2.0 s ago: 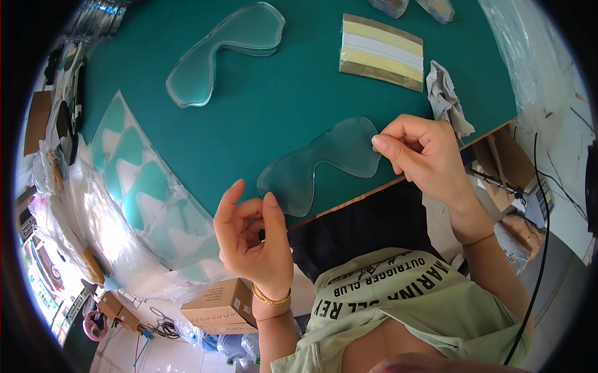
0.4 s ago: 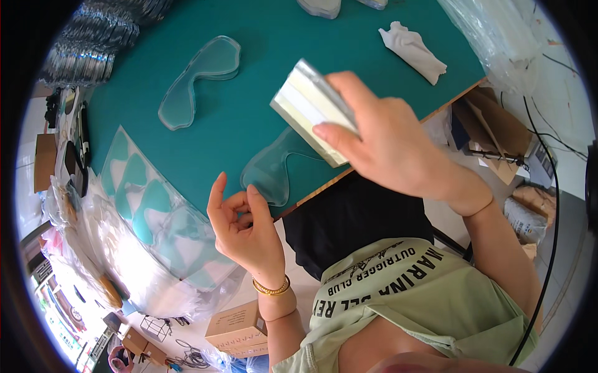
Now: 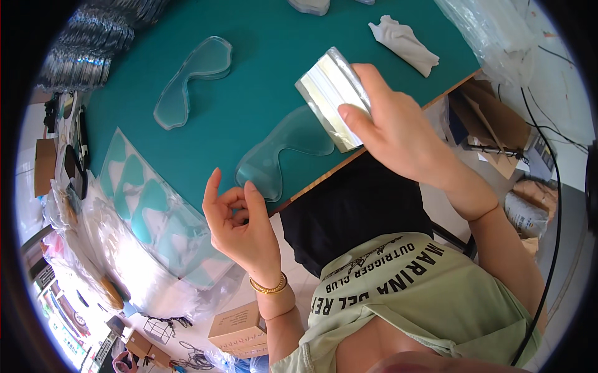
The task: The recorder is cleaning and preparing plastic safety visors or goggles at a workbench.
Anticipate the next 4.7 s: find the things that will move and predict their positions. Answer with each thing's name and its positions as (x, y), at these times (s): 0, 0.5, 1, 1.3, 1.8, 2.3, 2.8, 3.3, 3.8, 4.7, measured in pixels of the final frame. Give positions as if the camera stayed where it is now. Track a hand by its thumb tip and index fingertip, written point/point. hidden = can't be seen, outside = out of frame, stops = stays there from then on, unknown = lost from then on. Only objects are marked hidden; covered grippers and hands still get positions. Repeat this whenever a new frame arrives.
yellow and white striped squeegee card: (335, 99) (331, 101) (331, 94) (275, 124) (257, 154) (252, 176) (235, 146) (232, 132) (297, 41) (297, 41)
clear goggle lens: (282, 142) (282, 142) (282, 142) (282, 142) (282, 142) (282, 142) (282, 142) (282, 142) (273, 136) (187, 72)
clear goggle lens: hidden hidden hidden hidden hidden hidden hidden hidden outside (277, 130)
goggle-shaped protective film: (281, 142) (283, 145) (280, 144) (262, 168) (257, 186) (286, 133) (263, 154) (263, 154) (273, 136) hidden
left hand: (247, 187)/(218, 172) (277, 174)/(211, 151) (252, 188)/(210, 174) (248, 193)/(210, 180) (250, 199)/(222, 183) (242, 208)/(217, 191) (250, 214)/(243, 205) (239, 224)/(233, 216) (270, 148)/(254, 131) (217, 159)/(193, 131)
right hand: (350, 107)/(355, 73) (343, 114)/(353, 85) (340, 99)/(342, 73) (292, 126)/(296, 99) (271, 160)/(271, 129) (267, 177)/(264, 144) (266, 162)/(260, 140) (267, 145)/(259, 123) outside (313, 93)/(302, 78)

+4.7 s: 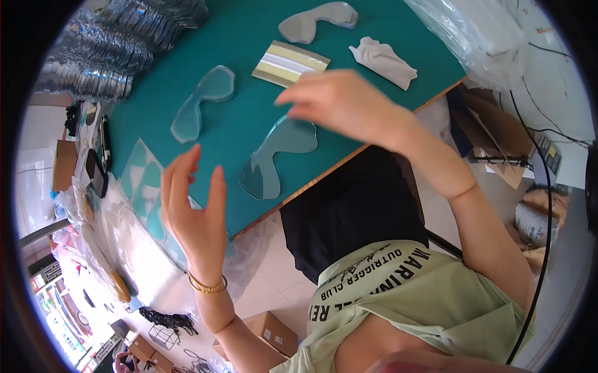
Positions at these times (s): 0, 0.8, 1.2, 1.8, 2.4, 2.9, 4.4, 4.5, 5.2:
white wiping cloth: (383, 62) (246, 190) (243, 188) (271, 133) (366, 79) stops
goggle-shaped protective film: hidden hidden hidden hidden hidden hidden (225, 205) (280, 203) (300, 199)
clear backing sheet with goggle-shaped films: (151, 198) (151, 198) (151, 198) (151, 198) (151, 198) (166, 221) stops
left hand: (218, 171)/(199, 147) (272, 204)/(236, 179) (273, 205)/(237, 181) (270, 201)/(236, 178) (265, 250)/(249, 241) (156, 265)/(159, 246) (216, 238)/(216, 231) (258, 239)/(247, 233) (271, 236)/(262, 230)
right hand: (302, 115)/(292, 102) (268, 185)/(267, 179) (264, 184)/(264, 176) (288, 136)/(296, 130) (236, 176)/(232, 168) (201, 229)/(182, 229) (250, 180)/(240, 133) (290, 162)/(292, 116) (326, 152)/(333, 152)

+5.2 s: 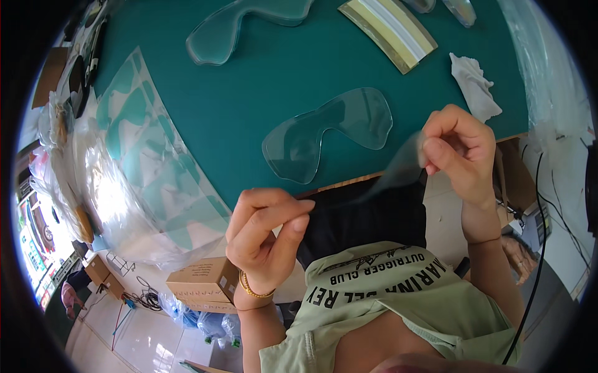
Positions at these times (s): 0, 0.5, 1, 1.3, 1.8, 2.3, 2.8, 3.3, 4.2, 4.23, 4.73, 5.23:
goggle-shaped protective film: (374, 188) (387, 283) (402, 266) (403, 257) (403, 269) (402, 271) (403, 270) (405, 261) (358, 155) (354, 146) (335, 121) (332, 121)
left hand: (311, 217)/(305, 208) (335, 281)/(333, 270) (358, 273)/(353, 254) (358, 273)/(352, 253) (359, 283)/(354, 263) (355, 274)/(356, 263) (355, 274)/(357, 265) (349, 261)/(344, 250) (288, 185)/(280, 179) (285, 176)/(277, 171) (277, 150)/(258, 129) (278, 151)/(256, 129)
right hand: (426, 147)/(429, 150) (330, 214)/(309, 187) (366, 159)/(376, 133) (386, 111)/(383, 91) (357, 199)/(335, 195) (415, 186)/(416, 149) (401, 231)/(399, 208) (411, 214)/(414, 192) (423, 133)/(424, 143) (420, 126)/(422, 137) (389, 102)/(399, 114) (387, 105)/(397, 117)

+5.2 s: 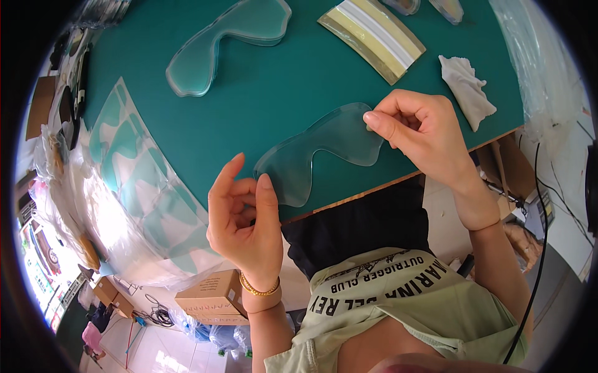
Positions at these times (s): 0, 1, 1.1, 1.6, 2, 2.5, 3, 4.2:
yellow and white striped squeegee card: (372, 39) (372, 39) (376, 28) (374, 102) (383, 97) (303, 109) (281, 137) (365, 31)
clear goggle lens: (315, 142) (315, 142) (315, 142) (315, 142) (315, 142) (315, 142) (315, 142) (278, 120)
goggle-shaped protective film: (315, 143) (310, 143) (319, 135) (318, 131) (316, 131) (290, 158) (277, 176) (277, 118)
left hand: (263, 178)/(240, 158) (265, 177)/(243, 156) (267, 169)/(246, 150) (264, 165)/(241, 144) (262, 168)/(238, 144) (262, 178)/(223, 152) (262, 187)/(234, 158) (273, 128)/(254, 105)
right hand: (370, 120)/(383, 130) (383, 79)/(401, 80) (394, 28)/(415, 13) (374, 117)/(397, 85) (386, 97)/(409, 81) (320, 121)/(342, 94) (296, 148)/(315, 118) outside

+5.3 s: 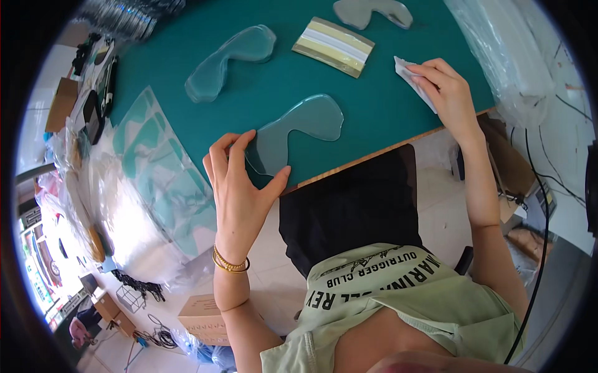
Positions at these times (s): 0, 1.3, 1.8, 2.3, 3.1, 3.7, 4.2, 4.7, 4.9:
white wiping cloth: (417, 82) (299, 109) (321, 106) (410, 65) stops
goggle-shaped protective film: hidden hidden hidden hidden hidden (141, 176) (141, 110) (207, 112) (279, 133)
left hand: (281, 175)/(248, 131) (286, 186)/(249, 152) (280, 183)/(248, 152) (200, 198)/(183, 175) (121, 182)/(130, 172) (139, 172)/(142, 160) (135, 179)/(116, 171) (173, 187)/(179, 181) (237, 205)/(234, 194)
right hand: (417, 79)/(410, 66) (308, 119)/(321, 113) (331, 110)/(342, 108) (327, 64)/(319, 41) (184, 208)/(157, 189) (135, 177)/(134, 158) (128, 51)/(138, 45) (250, 111)/(257, 64) (337, 105)/(331, 91)

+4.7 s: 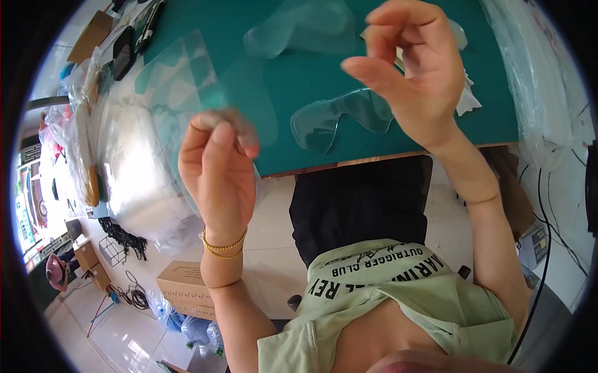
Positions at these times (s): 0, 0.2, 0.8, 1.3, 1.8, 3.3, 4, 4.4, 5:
yellow and white striped squeegee card: (396, 54) (396, 54) (396, 54) (396, 54) (396, 54) (412, 80) (350, 82) (324, 91) (310, 109)
goggle-shaped protective film: (285, 61) (340, 106) (336, 114) (337, 115) (337, 115) (336, 108) (316, 119) (304, 132) (293, 143)
left hand: (213, 130)/(220, 126) (278, 167)/(274, 156) (290, 138)/(272, 119) (290, 138)/(268, 118) (289, 139)/(267, 119) (292, 126)/(274, 107) (294, 126)/(264, 101) (284, 139)/(263, 115) (278, 142)/(258, 119)
right hand: (341, 72)/(347, 35) (403, 96)/(393, 83) (391, 113)/(395, 122) (390, 116)/(396, 126) (389, 117)/(396, 126) (408, 86)/(421, 72) (347, 96)/(364, 80) (324, 105)/(340, 86) (310, 117)/(329, 99)

